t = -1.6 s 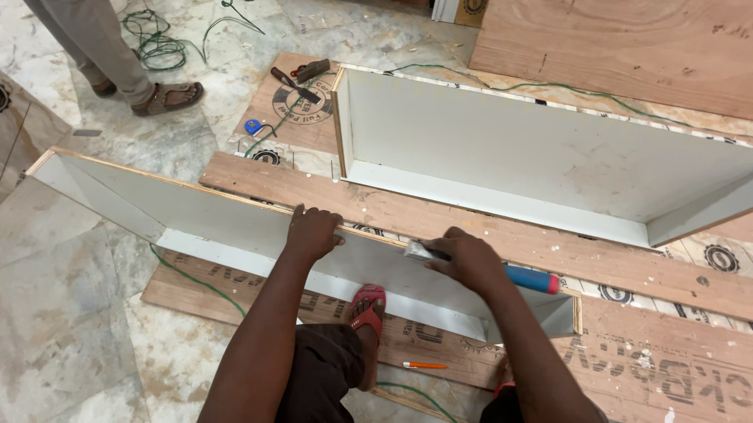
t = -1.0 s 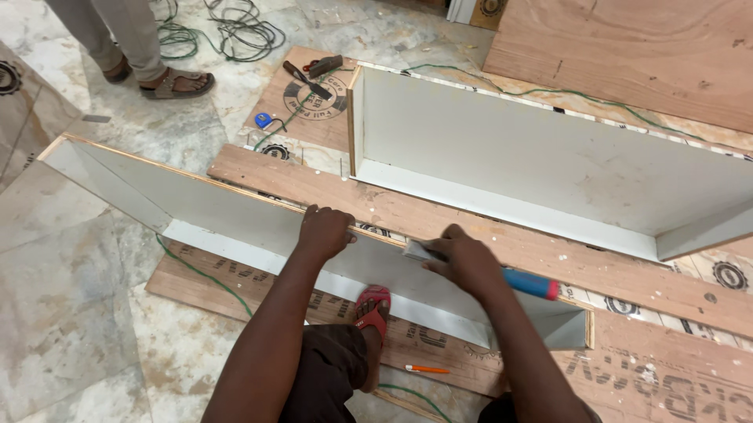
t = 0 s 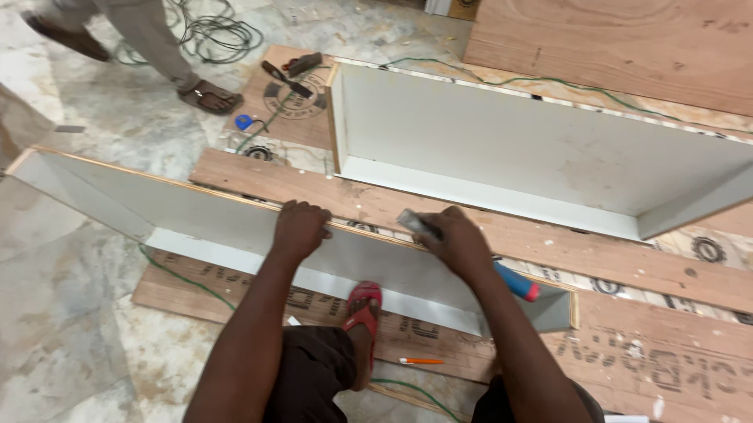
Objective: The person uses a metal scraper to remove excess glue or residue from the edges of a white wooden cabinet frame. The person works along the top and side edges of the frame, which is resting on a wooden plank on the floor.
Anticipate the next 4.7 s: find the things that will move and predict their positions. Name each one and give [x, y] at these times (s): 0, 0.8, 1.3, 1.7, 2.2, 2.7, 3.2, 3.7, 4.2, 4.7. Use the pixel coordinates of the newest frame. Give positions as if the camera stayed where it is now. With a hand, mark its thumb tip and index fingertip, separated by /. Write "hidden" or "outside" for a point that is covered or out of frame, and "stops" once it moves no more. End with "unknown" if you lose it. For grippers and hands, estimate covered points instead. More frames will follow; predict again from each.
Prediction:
metal scraper with blue and red handle: [504, 274] [667, 313] [657, 330] [615, 320] [622, 312] [579, 302] [563, 284] [596, 318] [562, 309] [543, 314]
white wooden cabinet frame: [341, 261] [407, 281] [439, 290] [442, 294] [431, 289] [426, 290] [411, 290] [416, 293] [422, 296] [413, 295]
left hand: [329, 235]/[324, 225] [488, 289]/[479, 278] [440, 276]/[434, 260] [433, 279]/[431, 259] [403, 272]/[400, 248] [386, 267]/[380, 247] [362, 262]/[359, 243] [363, 261]/[360, 244] [423, 273]/[420, 261] [427, 249]/[411, 254]
right hand: [417, 238]/[422, 218] [555, 286]/[556, 262] [549, 306]/[548, 282] [514, 300]/[511, 274] [520, 295]/[517, 272] [482, 287]/[481, 263] [468, 283]/[468, 261] [498, 296]/[500, 273] [471, 291]/[472, 268] [455, 290]/[458, 266]

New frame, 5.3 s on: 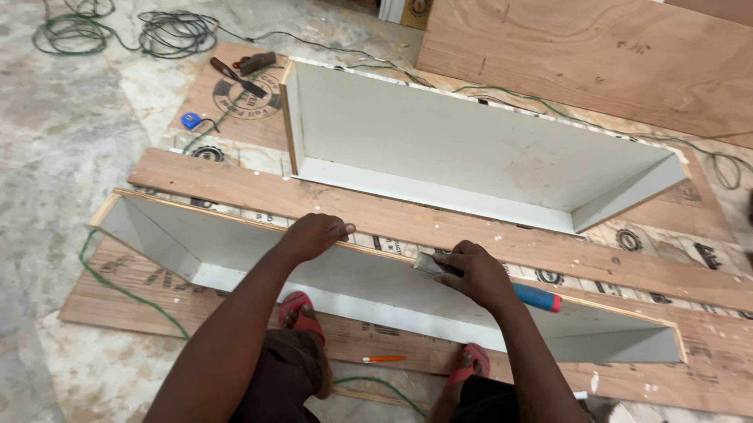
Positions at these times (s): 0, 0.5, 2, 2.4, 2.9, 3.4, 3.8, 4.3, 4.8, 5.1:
metal scraper with blue and red handle: [522, 294] [490, 280] [528, 344] [551, 344] [537, 310] [452, 279] [475, 281] [415, 266] [431, 259] [405, 270]
white wooden cabinet frame: [371, 284] [388, 291] [383, 296] [384, 294] [386, 297] [376, 302] [382, 306] [369, 303] [361, 299] [373, 308]
left hand: [352, 226]/[338, 242] [355, 228]/[342, 244] [351, 276]/[342, 247] [338, 262]/[342, 244] [309, 257]/[305, 241] [294, 254]/[290, 235] [289, 257]/[284, 235] [265, 240]/[280, 234] [243, 240]/[257, 231] [270, 239]/[279, 233]
right hand: [438, 281]/[438, 259] [409, 276]/[409, 255] [434, 300]/[453, 286] [453, 288]/[464, 266] [453, 294]/[451, 270] [376, 274]/[373, 252] [396, 280]/[394, 261] [340, 267]/[338, 249] [353, 267]/[348, 248] [331, 266]/[329, 247]

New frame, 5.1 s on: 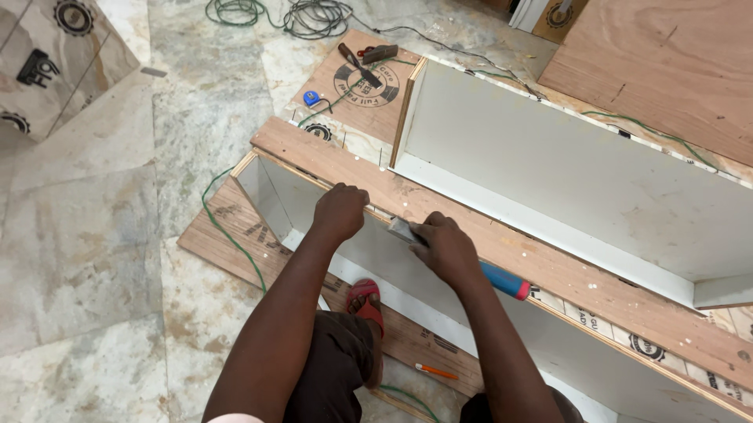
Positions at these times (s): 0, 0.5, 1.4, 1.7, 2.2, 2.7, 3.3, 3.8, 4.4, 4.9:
metal scraper with blue and red handle: [491, 274] [602, 323] [588, 323] [626, 356] [524, 306] [718, 413] [632, 392] [583, 322] [617, 322] outside
white wooden cabinet frame: [441, 301] [447, 297] [460, 302] [456, 296] [451, 302] [467, 299] [527, 322] [504, 317] [516, 323] [594, 363]
left hand: [354, 207]/[364, 203] [343, 201]/[351, 200] [417, 238]/[414, 232] [418, 239]/[413, 236] [407, 238]/[411, 230] [429, 249]/[428, 238] [529, 295]/[520, 280] [492, 285]/[483, 266] [462, 274]/[447, 259] [535, 313]/[523, 292]
right hand: [414, 250]/[414, 230] [507, 293]/[505, 271] [498, 295]/[496, 268] [530, 313]/[531, 283] [444, 275]/[447, 251] [606, 347]/[607, 324] [564, 316]/[578, 304] [572, 324]/[578, 313] [602, 339]/[607, 329] [632, 333]/[641, 313]

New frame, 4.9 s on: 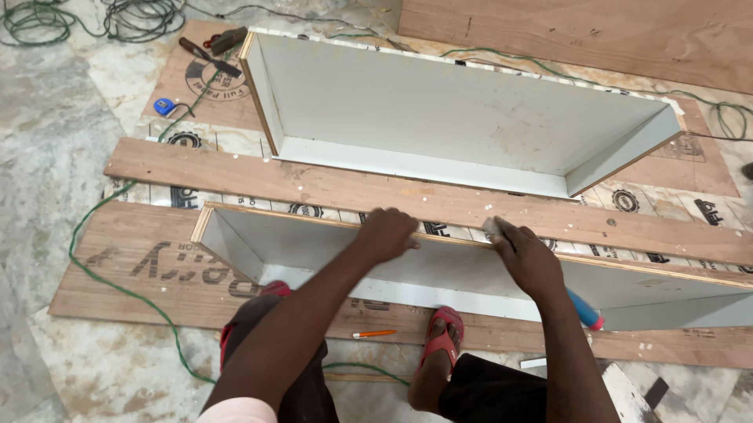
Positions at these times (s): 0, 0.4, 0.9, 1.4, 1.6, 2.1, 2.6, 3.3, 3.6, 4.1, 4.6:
metal scraper with blue and red handle: [574, 304] [561, 275] [475, 246] [555, 269] [577, 280] [532, 259] [472, 244] [439, 238] [388, 229] [327, 227] [339, 221]
white wooden cabinet frame: [476, 275] [455, 270] [425, 276] [437, 269] [435, 266] [434, 269] [429, 275] [451, 282] [440, 276] [398, 279] [397, 274]
left hand: [420, 249]/[407, 235] [318, 231]/[304, 215] [302, 232]/[295, 217] [307, 231]/[297, 218] [306, 230]/[297, 218] [319, 233]/[310, 222] [296, 232]/[289, 218] [228, 206]/[203, 186] [232, 232]/[194, 208] [240, 240]/[202, 210] [243, 241]/[200, 208]
right hand: [495, 238]/[501, 219] [469, 256]/[479, 233] [392, 247]/[396, 224] [467, 258]/[473, 235] [487, 264]/[497, 240] [446, 257]/[449, 232] [390, 250]/[392, 225] [354, 243]/[360, 220] [305, 236]/[309, 211] [241, 232]/[249, 208] [251, 226]/[262, 206]

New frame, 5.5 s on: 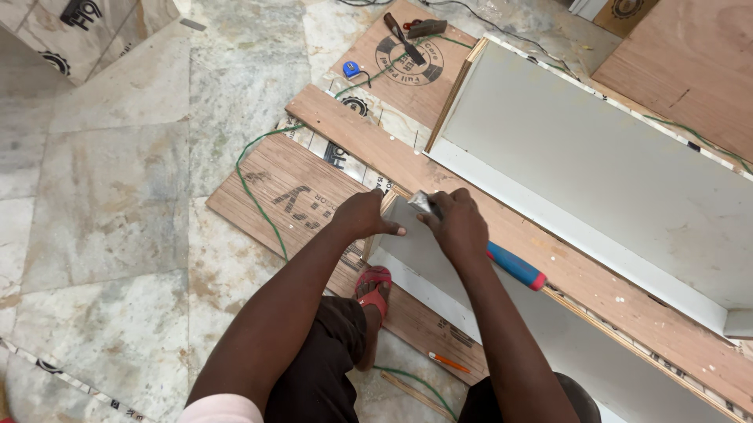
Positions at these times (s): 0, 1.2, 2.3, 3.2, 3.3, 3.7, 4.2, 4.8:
metal scraper with blue and red handle: [500, 257] [482, 247] [543, 274] [457, 238] [447, 237] [416, 306] [410, 338] [413, 335]
white wooden cabinet frame: [553, 347] [534, 339] [485, 282] [428, 268] [423, 264] [563, 330] stops
left hand: [403, 238]/[376, 206] [399, 223]/[380, 210] [393, 206]/[385, 197] [425, 238]/[415, 229] [422, 238]/[415, 229] [420, 284]/[416, 270] [412, 313]/[411, 275] [417, 301]/[415, 267]
right hand: [420, 217]/[433, 200] [407, 212]/[419, 194] [560, 241]/[546, 247] [451, 218]/[442, 232] [447, 215]/[438, 229] [437, 251]/[433, 264] [417, 271]/[414, 286] [424, 263]/[419, 279]

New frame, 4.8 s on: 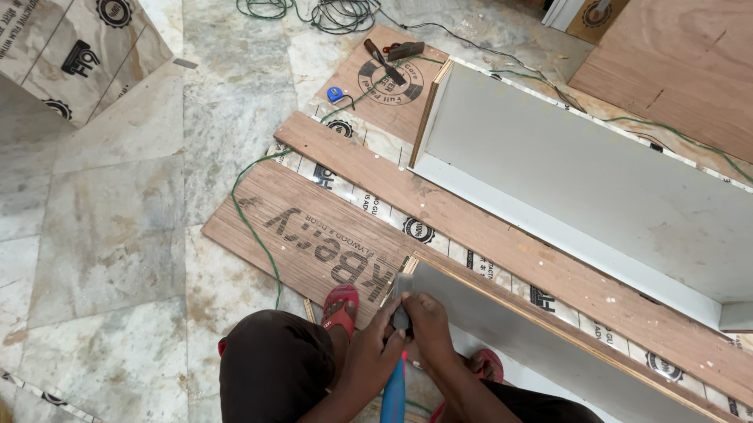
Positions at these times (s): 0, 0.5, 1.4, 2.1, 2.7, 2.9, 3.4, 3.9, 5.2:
metal scraper with blue and red handle: [397, 370] [392, 368] [399, 373] [415, 364] [412, 357] [414, 360] [418, 351] stops
white wooden cabinet frame: [541, 358] [541, 358] [541, 358] [541, 358] [548, 379] [550, 380] [545, 365] stops
left hand: [399, 335]/[396, 299] [397, 335]/[395, 292] [398, 342]/[381, 298] [409, 338]/[391, 292] [408, 307]/[409, 248] [404, 301]/[412, 246] [409, 288]/[415, 246] stops

